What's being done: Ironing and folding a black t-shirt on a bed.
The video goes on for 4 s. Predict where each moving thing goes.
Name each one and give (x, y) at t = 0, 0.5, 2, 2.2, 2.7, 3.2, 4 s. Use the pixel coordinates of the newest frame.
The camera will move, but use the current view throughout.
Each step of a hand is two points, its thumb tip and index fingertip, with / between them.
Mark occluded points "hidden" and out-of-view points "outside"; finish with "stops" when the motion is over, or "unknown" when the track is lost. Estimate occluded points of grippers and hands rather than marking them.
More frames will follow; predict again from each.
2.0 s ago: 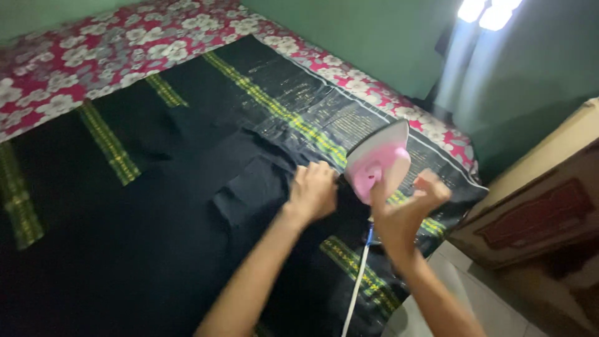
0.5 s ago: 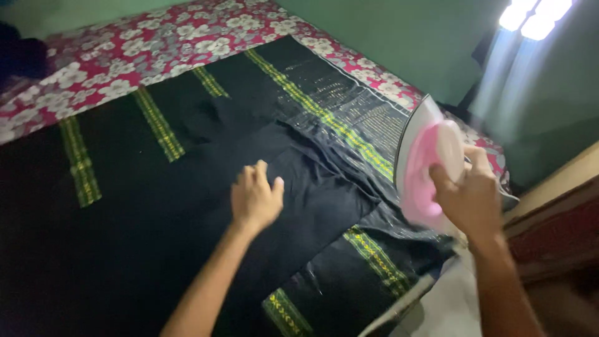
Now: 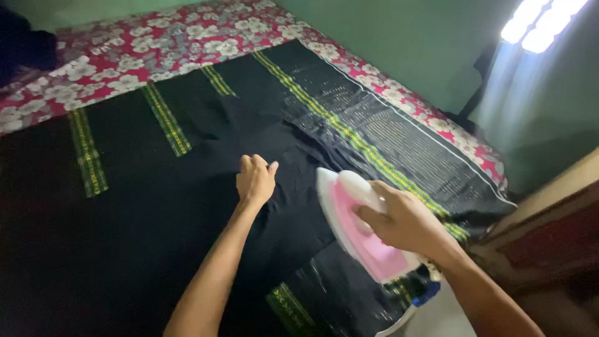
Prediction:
pink and white iron: (365, 225) (315, 224) (305, 203) (318, 182) (300, 219) (352, 185) (342, 193)
black t-shirt: (206, 229) (191, 231) stops
left hand: (274, 167)/(259, 165) (281, 256)/(272, 220) (288, 226)/(256, 181) (285, 228)/(253, 181) (283, 237)/(251, 181) (283, 238)/(249, 176) outside/(117, 318)
right hand: (352, 209)/(363, 192) (296, 206)/(305, 194) (280, 172)/(295, 178) (292, 163)/(311, 160) (276, 188)/(290, 188) (330, 155)/(348, 162) (324, 171)/(326, 165)

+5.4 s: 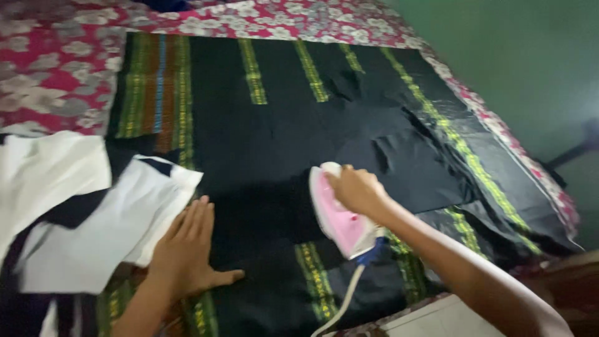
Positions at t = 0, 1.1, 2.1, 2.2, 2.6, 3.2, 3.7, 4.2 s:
pink and white iron: (343, 212) (286, 224) (446, 189) (446, 187) (439, 198) (443, 195) (446, 195) (407, 193)
black t-shirt: (304, 170) (304, 170) (304, 170) (304, 170) (301, 170) (319, 165) stops
left hand: (243, 275)/(209, 201) (219, 266)/(196, 203) unknown
right hand: (329, 184)/(335, 182) (268, 201)/(277, 195) (441, 159)/(444, 155) (437, 157)/(438, 154) (434, 162)/(442, 160) (439, 172)/(444, 172) (439, 170)/(440, 171) (398, 158)/(407, 154)

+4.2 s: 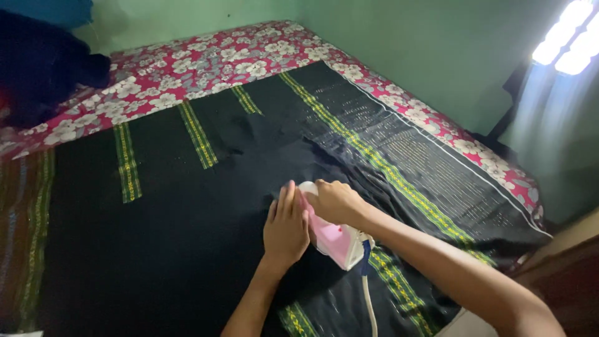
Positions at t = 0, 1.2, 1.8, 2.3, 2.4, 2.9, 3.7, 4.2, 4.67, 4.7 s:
pink and white iron: (330, 227) (386, 230) (388, 224) (421, 203) (419, 205) (443, 153) (436, 172) stops
black t-shirt: (215, 236) (215, 236) (215, 236) (221, 231) (219, 230) (220, 227) (227, 227) (218, 231) stops
left hand: (305, 213)/(296, 188) (299, 215)/(280, 192) (299, 215)/(277, 191) (304, 192)/(281, 179) (303, 190)/(280, 179) (303, 189)/(282, 184) (299, 192)/(275, 178) (289, 207)/(274, 201) (288, 197)/(284, 194) (287, 198)/(283, 193)
right hand: (306, 195)/(320, 184) (366, 194)/(375, 188) (371, 196)/(373, 188) (405, 166)/(423, 171) (410, 182)/(420, 166) (437, 144)/(465, 133) (439, 181)/(489, 174) (322, 179)/(335, 169) (340, 171)/(341, 166) (341, 171)/(341, 167)

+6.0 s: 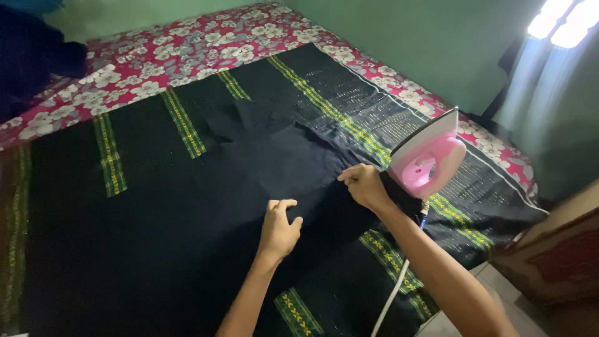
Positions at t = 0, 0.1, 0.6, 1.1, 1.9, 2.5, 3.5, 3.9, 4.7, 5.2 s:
pink and white iron: (429, 157) (429, 157) (429, 157) (425, 157) (371, 207) (360, 216) (373, 192) (401, 143) (424, 140) (410, 155)
left hand: (300, 218)/(293, 202) (302, 220)/(290, 203) (315, 222)/(286, 195) (307, 218)/(293, 193) (302, 225)/(286, 200) (304, 227)/(286, 202) (302, 228)/(285, 202) (307, 224)/(285, 198) (370, 226)/(362, 191) (380, 208)/(377, 202)
right hand: (349, 181)/(342, 178) (352, 182)/(343, 179) (318, 203)/(333, 173) (430, 154)/(461, 146) (341, 186)/(357, 179) (328, 192)/(347, 188) (345, 169)/(362, 166) (397, 128)/(417, 122) (426, 149)/(457, 135) (395, 213)/(383, 187)

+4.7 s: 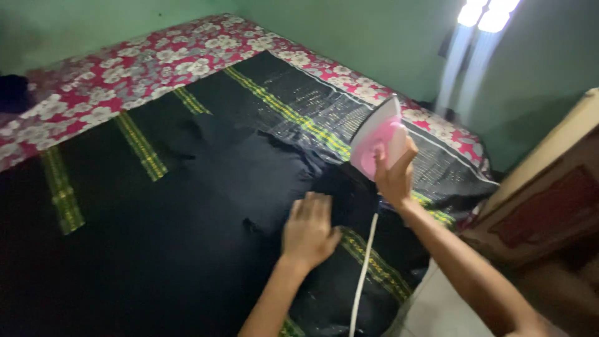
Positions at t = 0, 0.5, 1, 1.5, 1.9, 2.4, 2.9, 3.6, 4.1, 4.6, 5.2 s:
pink and white iron: (380, 140) (363, 164) stops
black t-shirt: (183, 248) (178, 243) (185, 243) (187, 248) (187, 248) (187, 248) (187, 248) (188, 274) (203, 279) (202, 285) (190, 297)
left hand: (336, 228)/(325, 196) (345, 210)/(342, 204) (316, 204)/(298, 183) (314, 216)/(286, 196) (238, 314)/(230, 280) outside outside outside outside outside (25, 313)/outside
right hand: (379, 149)/(403, 134) (359, 213)/(345, 189) (321, 206)/(321, 188) (311, 208)/(328, 174) (260, 293)/(225, 245) (294, 255)/(260, 235) (312, 241)/(286, 222) (365, 281)/(342, 265) unknown

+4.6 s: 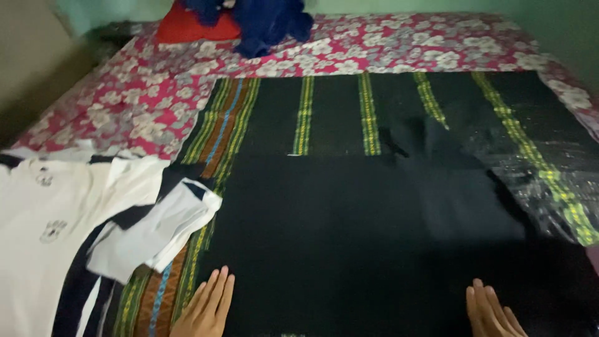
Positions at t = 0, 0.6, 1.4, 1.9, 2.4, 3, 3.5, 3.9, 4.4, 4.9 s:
black t-shirt: (360, 243) (352, 245) (349, 237) (357, 242) (365, 276) (370, 276) (375, 267) (375, 263) (388, 265) (384, 262)
left hand: (225, 308)/(229, 279) (277, 181)/(272, 154) (246, 159)/(235, 151) (234, 168)/(237, 163) (226, 229)/(228, 229) (364, 216)/(354, 204) (458, 209)/(443, 213) (449, 219)/(433, 217) (467, 250)/(464, 240) (473, 270)/(470, 234)

